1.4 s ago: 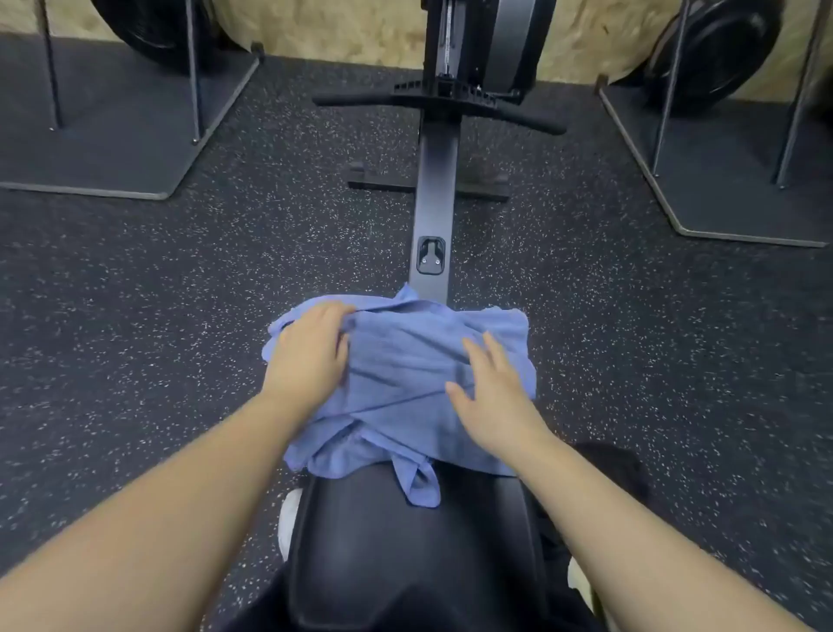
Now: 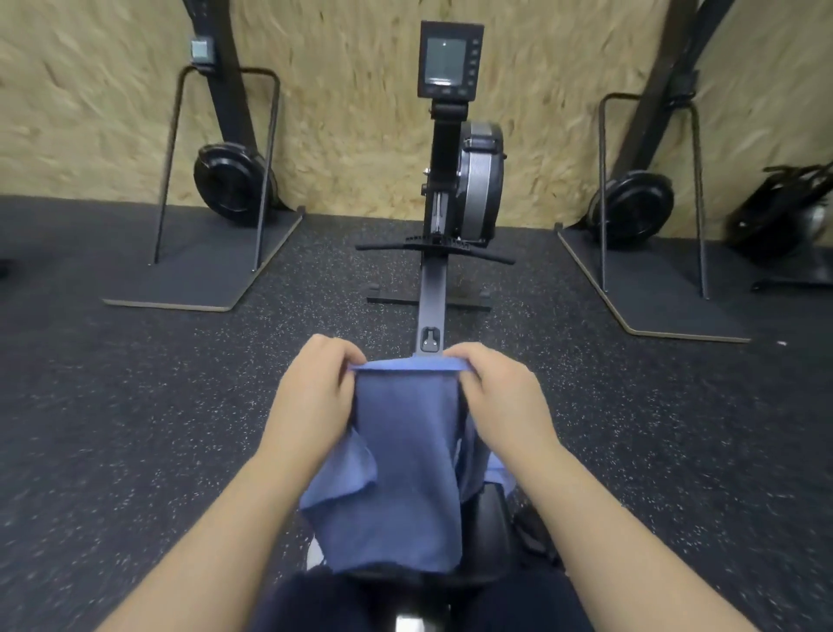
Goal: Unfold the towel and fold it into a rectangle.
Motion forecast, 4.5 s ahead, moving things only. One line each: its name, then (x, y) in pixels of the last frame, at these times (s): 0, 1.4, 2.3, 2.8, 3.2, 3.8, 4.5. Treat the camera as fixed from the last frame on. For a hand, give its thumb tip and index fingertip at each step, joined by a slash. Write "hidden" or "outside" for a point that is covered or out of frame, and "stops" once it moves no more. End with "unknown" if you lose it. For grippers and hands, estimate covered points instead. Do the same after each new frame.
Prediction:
blue microfiber towel: (401, 463) outside outside outside outside outside outside
right hand: (464, 367)/(437, 357) (676, 608)/(696, 629) outside outside outside outside outside

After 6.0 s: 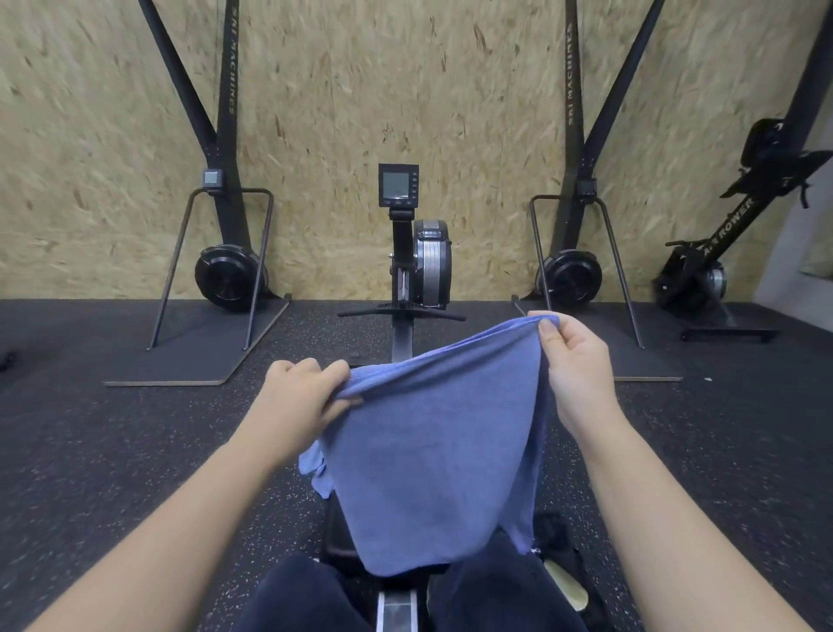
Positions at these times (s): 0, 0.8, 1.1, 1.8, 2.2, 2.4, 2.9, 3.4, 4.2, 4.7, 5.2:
blue microfiber towel: (436, 450) (424, 454) (432, 462) (424, 448) (422, 439) (416, 447) (419, 471) (437, 493) (409, 496) (457, 457) (421, 455)
left hand: (358, 396)/(330, 395) (327, 369)/(330, 383) (337, 401)/(325, 407) (308, 365)/(307, 366) (292, 346)/(315, 347) (289, 350)/(311, 357) (352, 370)/(366, 363) (430, 358)/(427, 361) (431, 360)/(418, 367) (401, 418)/(394, 391) (381, 370)/(381, 360)
right hand: (544, 320)/(525, 319) (541, 349)/(523, 347) (549, 347)/(530, 344) (555, 335)/(547, 333) (547, 339)/(537, 342) (547, 339)/(535, 347) (515, 344)/(515, 370) (434, 336)/(423, 353) (411, 369)/(403, 366) (475, 336)/(458, 340) (480, 342)/(475, 352)

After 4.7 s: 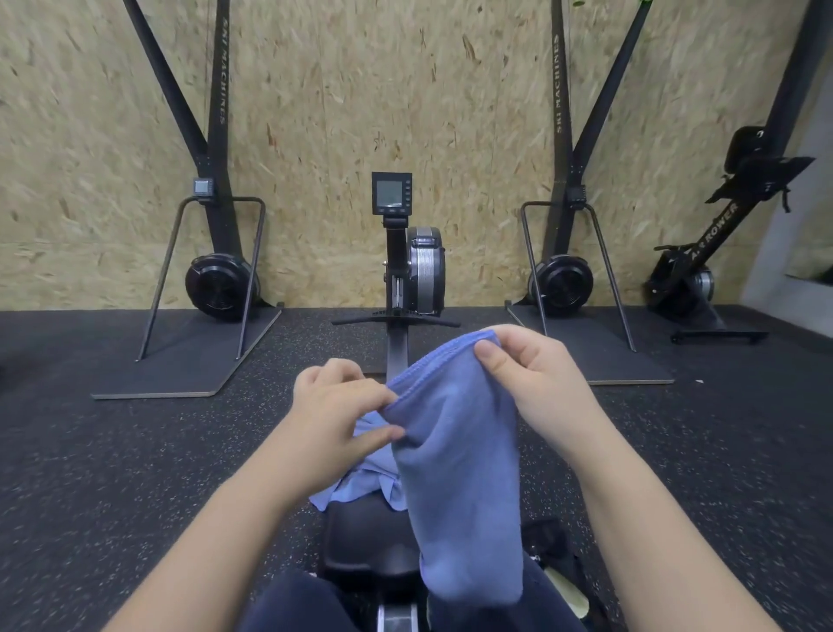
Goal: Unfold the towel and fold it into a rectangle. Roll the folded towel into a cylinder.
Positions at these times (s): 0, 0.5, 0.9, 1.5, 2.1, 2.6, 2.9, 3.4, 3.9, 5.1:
blue microfiber towel: (461, 469) (423, 467) (421, 475) (400, 464) (393, 500) (394, 499) (398, 508) (397, 506) (398, 513) (397, 502)
left hand: (404, 430)/(395, 402) (381, 381)/(381, 371) (363, 382)/(371, 344) (359, 424)/(365, 419) (360, 475)/(368, 461) (365, 451)/(370, 446) (372, 460)/(375, 453) (383, 517)/(384, 474) (373, 583)/(382, 563) (381, 551)/(390, 544)
right hand: (476, 346)/(459, 349) (480, 351)/(476, 361) (460, 353)/(453, 363) (445, 400)/(436, 406) (430, 460)/(424, 461) (423, 442)/(420, 445) (423, 449)/(419, 451) (413, 492)/(413, 476) (425, 558)/(426, 531) (431, 544)/(423, 545)

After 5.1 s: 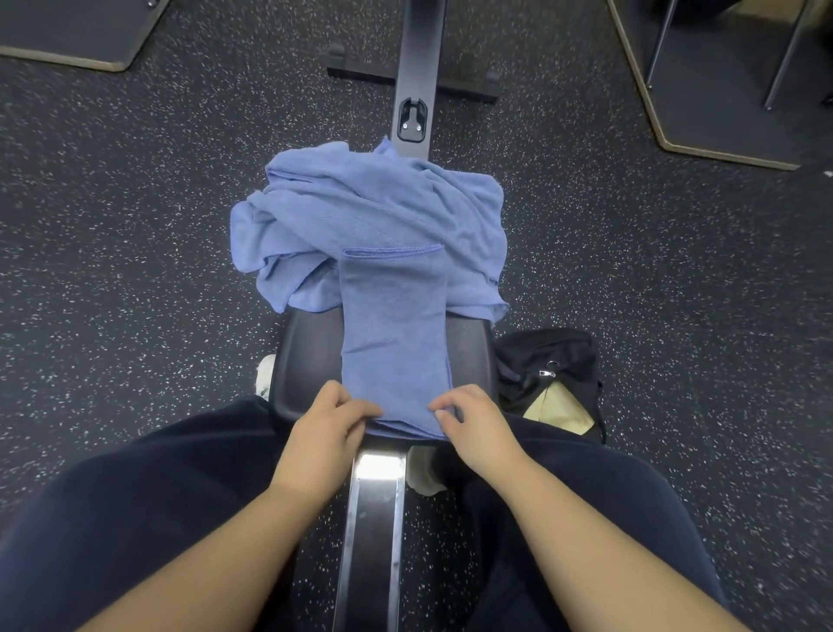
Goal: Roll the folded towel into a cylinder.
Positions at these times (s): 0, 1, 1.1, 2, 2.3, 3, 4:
blue microfiber towel: (394, 341) (391, 333) (391, 329) (392, 317) (391, 312) (392, 324) (392, 339)
left hand: (362, 421)/(377, 411) (343, 386)/(369, 381) (337, 368)/(358, 357) (375, 357)/(372, 329) (376, 359)/(380, 346) (381, 390)/(391, 376) (355, 419)/(364, 414)
right hand: (441, 409)/(428, 407) (426, 392)/(422, 378) (429, 373)/(434, 357) (393, 389)/(404, 377) (384, 376)/(396, 369) (454, 405)/(452, 398) (426, 455)/(412, 427)

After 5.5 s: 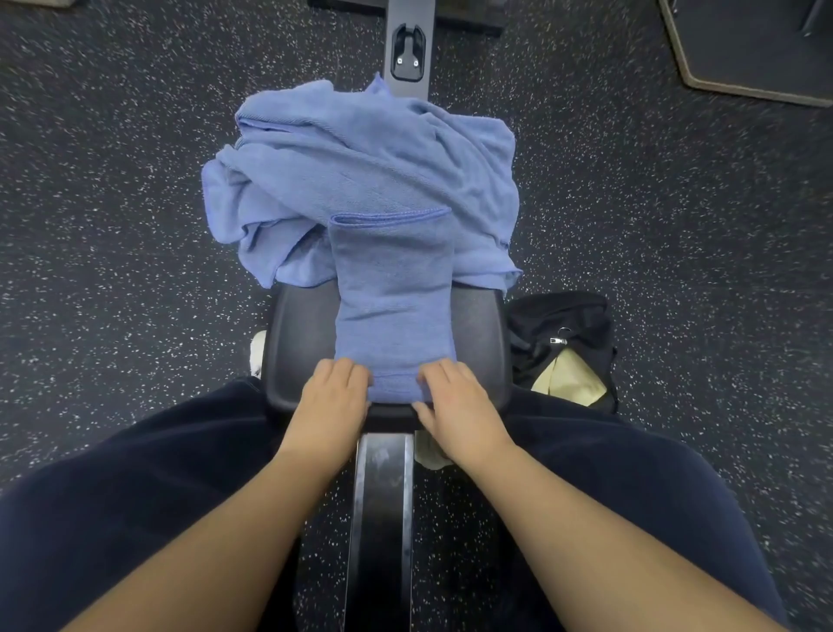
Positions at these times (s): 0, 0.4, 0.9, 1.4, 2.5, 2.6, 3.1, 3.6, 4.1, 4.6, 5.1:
blue microfiber towel: (394, 310) (394, 302) (394, 301) (393, 300) (395, 309) (395, 308) (398, 308) (396, 308) (397, 305) (395, 307) (399, 327)
left hand: (349, 421)/(358, 392) (359, 384)/(352, 378) (363, 354)/(359, 358) (361, 359)/(355, 361) (373, 426)/(369, 382) (364, 417)/(368, 379) (376, 357)/(375, 343) (357, 364)/(371, 357) (376, 393)/(374, 348) (367, 388)/(369, 353) (363, 402)/(367, 373)
right hand: (418, 405)/(421, 388) (440, 391)/(418, 369) (456, 382)/(435, 378) (416, 394)/(423, 379) (425, 422)/(420, 388) (434, 427)/(421, 389) (416, 367)/(418, 361) (436, 380)/(420, 370) (428, 380)/(420, 354) (431, 373)/(420, 349) (425, 364)/(417, 353)

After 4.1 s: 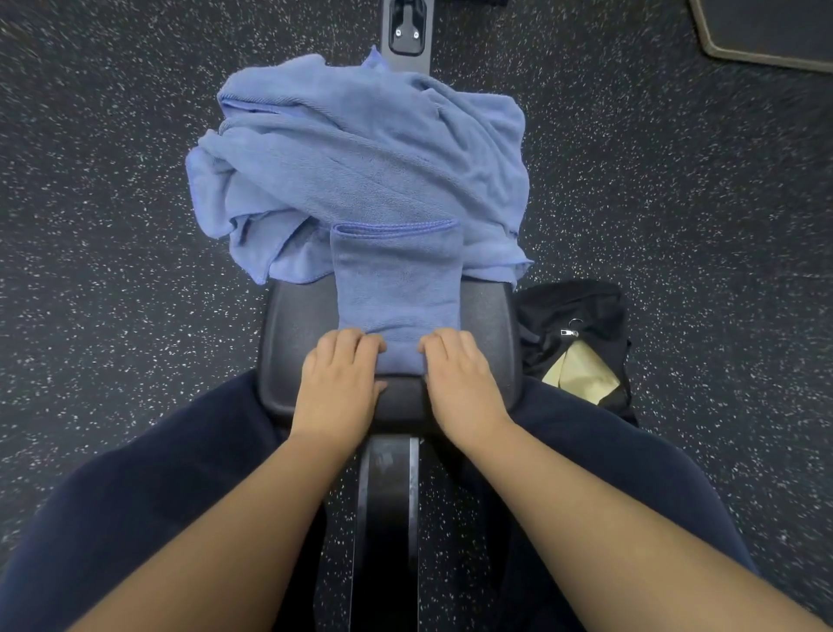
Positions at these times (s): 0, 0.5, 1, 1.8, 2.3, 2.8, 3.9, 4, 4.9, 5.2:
blue microfiber towel: (398, 302) (397, 304) (402, 327) (396, 323) (401, 317) (399, 312) (401, 328) (402, 326) (403, 309) (381, 311)
left hand: (379, 396)/(375, 350) (369, 391)/(370, 354) (364, 407)/(368, 377) (380, 346)/(387, 330) (377, 360)/(385, 338) (373, 345)/(381, 325) (392, 340)/(389, 326) (391, 331)/(389, 320) (386, 321)/(386, 292) (365, 302)/(368, 279)
right hand: (433, 382)/(424, 355) (436, 374)/(424, 349) (429, 367)/(421, 354) (425, 396)/(424, 359) (415, 351)/(414, 328) (426, 375)/(423, 339) (430, 336)/(426, 335) (418, 350)/(426, 337) (432, 336)/(427, 307) (406, 336)/(401, 304)

